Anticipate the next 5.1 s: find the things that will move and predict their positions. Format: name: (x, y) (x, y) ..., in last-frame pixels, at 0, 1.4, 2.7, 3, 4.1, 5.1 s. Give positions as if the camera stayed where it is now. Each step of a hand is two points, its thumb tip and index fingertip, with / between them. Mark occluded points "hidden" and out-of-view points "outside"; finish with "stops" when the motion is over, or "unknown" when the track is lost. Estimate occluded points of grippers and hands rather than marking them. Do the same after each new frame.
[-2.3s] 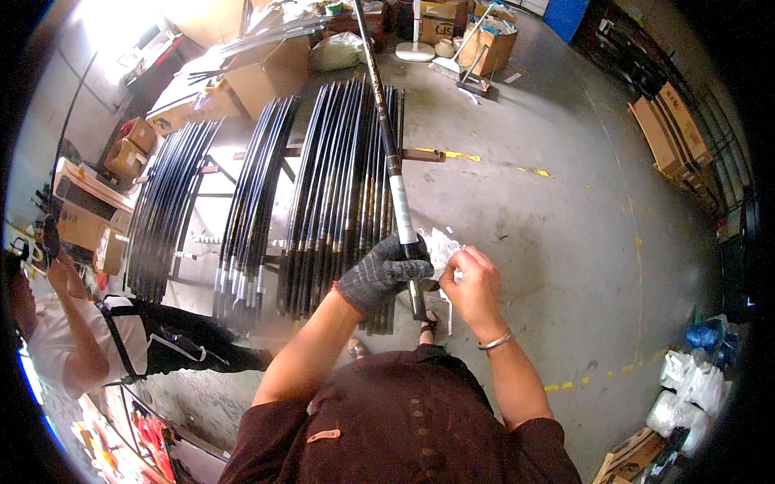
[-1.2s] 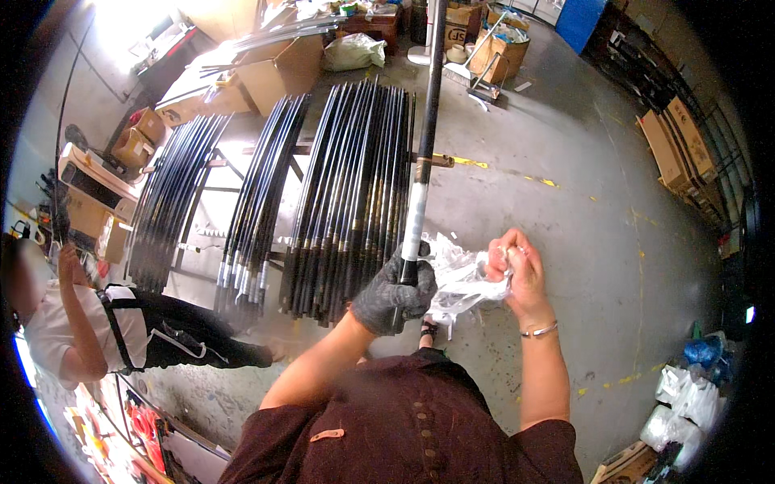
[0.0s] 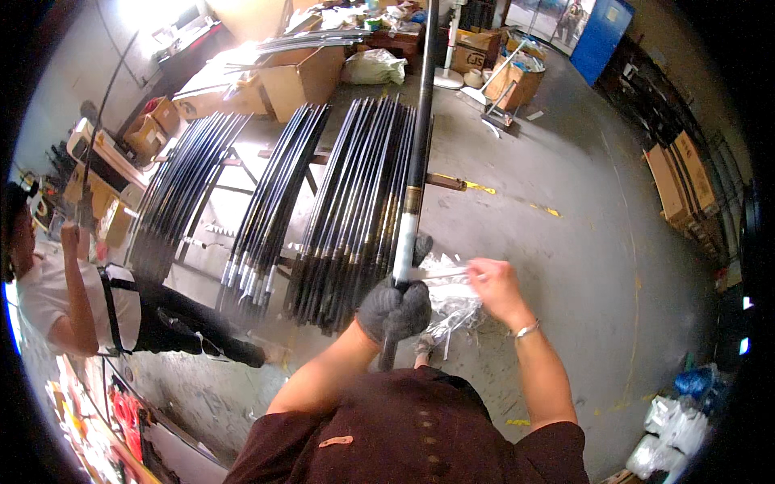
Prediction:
black fishing rod with gold markings: (418, 169) (317, 214) hidden hidden hidden hidden
black fishing rod with gold markings: hidden hidden (319, 195) (380, 166) (382, 160) (360, 200)
bundle of white tape strips: (464, 296) (521, 348) (455, 348) (415, 331) (430, 320) (448, 303)
left hand: (401, 302)/(417, 299) (320, 280)/(315, 267) (318, 286)/(337, 274) (397, 268)/(411, 251) (432, 267)/(429, 248) (430, 309)/(431, 291)
right hand: (480, 275)/(485, 276) (556, 327)/(559, 333) (470, 322)/(474, 320) (431, 320)/(432, 307) (447, 310)/(457, 299) (456, 285)/(462, 287)

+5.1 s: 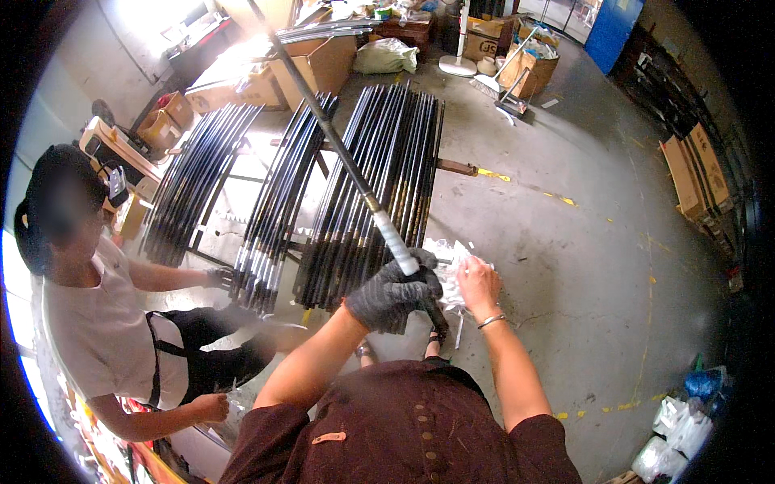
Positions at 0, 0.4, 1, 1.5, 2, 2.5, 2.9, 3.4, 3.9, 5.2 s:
black fishing rod with gold markings: (357, 179) (380, 183) (360, 187) (366, 175) (393, 175) (390, 181) (403, 177) (366, 196) (322, 181) hidden
bundle of white tape strips: (453, 286) (490, 295) (512, 308) (505, 295) (497, 291) (489, 288) (483, 286) (563, 322) (555, 328) (517, 339)
left hand: (429, 288)/(432, 270) (438, 287)/(441, 260) (413, 247)/(411, 228) (399, 221)/(402, 208) (428, 239)/(416, 212) (421, 254)/(430, 236) (415, 237)/(421, 218) (381, 282)/(381, 262) (323, 253)/(314, 236) (279, 303)/(275, 297)
right hand: (461, 268)/(468, 270) (503, 267)/(508, 269) (525, 280)/(530, 284) (514, 273)/(514, 266) (419, 274)/(438, 271) (435, 259)/(443, 266) (489, 254)/(493, 259) (574, 292)/(578, 293) (579, 312)/(581, 315) (548, 317)/(555, 327)

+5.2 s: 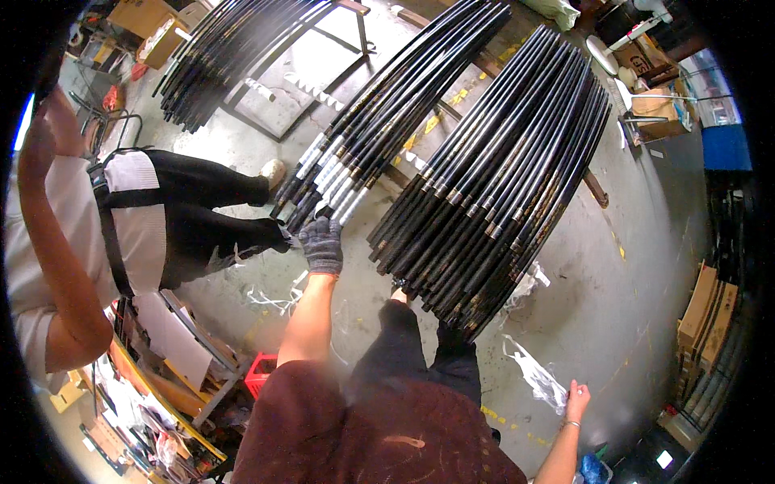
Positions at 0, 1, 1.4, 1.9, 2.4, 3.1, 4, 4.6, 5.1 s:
black fishing rod with gold markings: (378, 163) (621, 192) (669, 207) (686, 220) (677, 229) (605, 165) (569, 232) (574, 230) (589, 223)
bundle of white tape strips: (541, 379) (487, 371) (531, 377) (558, 382) (544, 376) (478, 383) (482, 412) (544, 420) (593, 304)
left hand: (335, 232)/(333, 223) (549, 340)/(566, 309) (606, 341)/(613, 308) (622, 347)/(628, 311) (604, 341)/(611, 309) (553, 297)/(556, 271) (517, 297)/(523, 283) (530, 292)/(531, 274) (548, 307)/(553, 288)
right hand: (574, 381)/(573, 392) (517, 376)/(532, 325) (556, 379)/(563, 363) (587, 388)/(586, 381) (564, 368)/(564, 363) (490, 404)/(478, 413) (482, 451)/(479, 444) (546, 432)/(554, 421) (574, 316)/(578, 298)

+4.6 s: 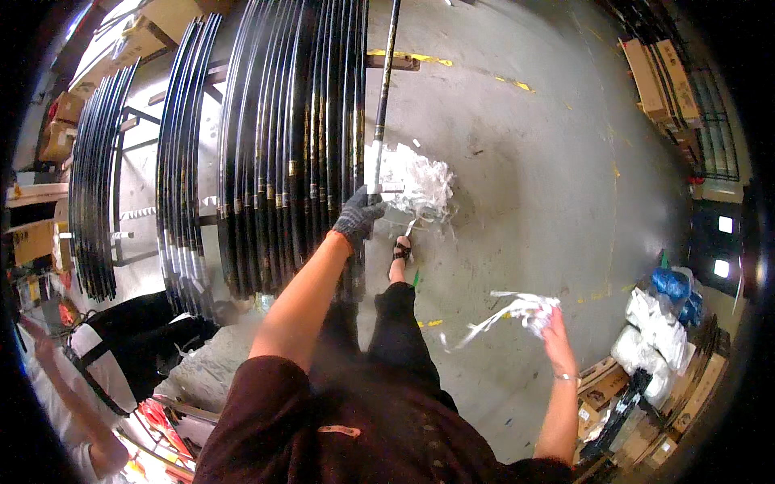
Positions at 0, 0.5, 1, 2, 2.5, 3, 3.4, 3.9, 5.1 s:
black fishing rod with gold markings: (381, 119) (346, 110) (298, 111) (326, 3) outside outside outside outside (397, 46)
bundle of white tape strips: (528, 311) (474, 161) (454, 159) hidden hidden hidden hidden hidden hidden
left hand: (385, 210)/(379, 192) (376, 221)/(372, 197) (367, 256)/(361, 222) (433, 205)/(410, 170) (450, 186)/(415, 154) (442, 178)/(409, 156) (445, 188)/(424, 139) (452, 208)/(435, 154) (454, 275)/(449, 204)
right hand: (539, 323)/(543, 303) (463, 189)/(450, 171) (461, 152)/(449, 127) (446, 255)/(443, 232) (443, 225)/(450, 226) (438, 222)/(444, 219) (452, 235)/(463, 239) (439, 226)/(453, 226) (479, 163)/(484, 166)

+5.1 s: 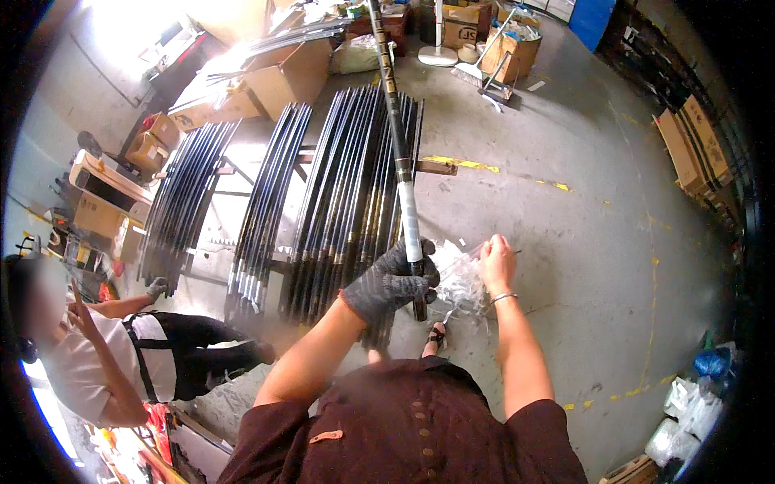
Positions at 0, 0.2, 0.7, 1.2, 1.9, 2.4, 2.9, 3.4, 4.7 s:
black fishing rod with gold markings: (402, 157) (414, 155) (404, 148) (433, 149) (434, 147) (403, 145) (392, 146) (445, 146) (303, 201)
strip of white tape: hidden (475, 260) (519, 257) (496, 302) (487, 262) (480, 233) (458, 251) (482, 274) (555, 372)
left hand: (426, 285)/(433, 249) (427, 280)/(427, 240) (419, 272)/(426, 233) (415, 265)/(420, 226) (435, 267)/(423, 225) (403, 267)/(409, 228) (396, 241)/(413, 211) (425, 219)/(446, 204) (303, 262)/(299, 250)
right hand: (487, 244)/(492, 247) (506, 246)/(511, 250) (560, 257)/(561, 261) (508, 243)/(514, 229) (434, 255)/(437, 252) (503, 240)/(503, 242) (507, 259)/(509, 264) (489, 277)/(492, 291) (580, 369)/(582, 377)

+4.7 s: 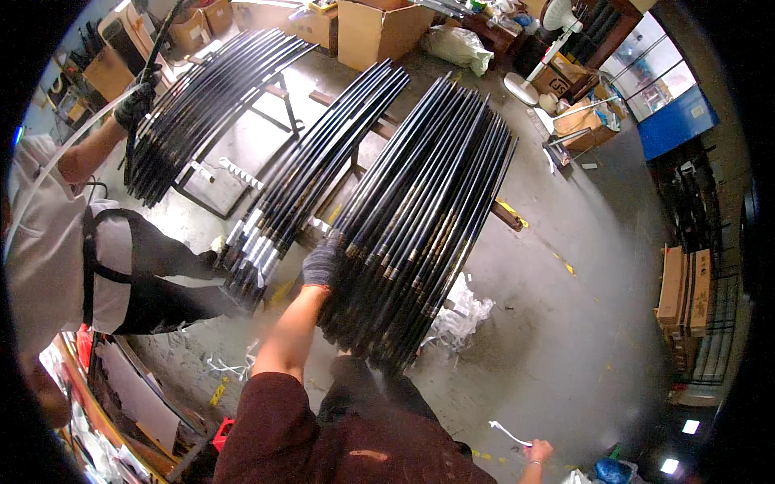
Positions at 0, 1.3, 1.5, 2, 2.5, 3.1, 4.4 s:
black fishing rod with gold markings: hidden (293, 240) (298, 243) (323, 238) (458, 218) (473, 201) (465, 237)
strip of white tape: (509, 433) (499, 401) (497, 398) (481, 380) hidden hidden hidden
left hand: (338, 250)/(338, 233) (256, 307)/(253, 310) (256, 313)/(259, 314) (289, 337)/(307, 326) (437, 356)/(444, 339) (478, 330)/(476, 303) (474, 362)/(475, 346)
right hand: (530, 439)/(528, 446) (534, 408)/(535, 402) (528, 402)/(528, 397) (510, 365)/(509, 362) (434, 368)/(445, 356) (482, 339)/(483, 341) (490, 314)/(492, 316)

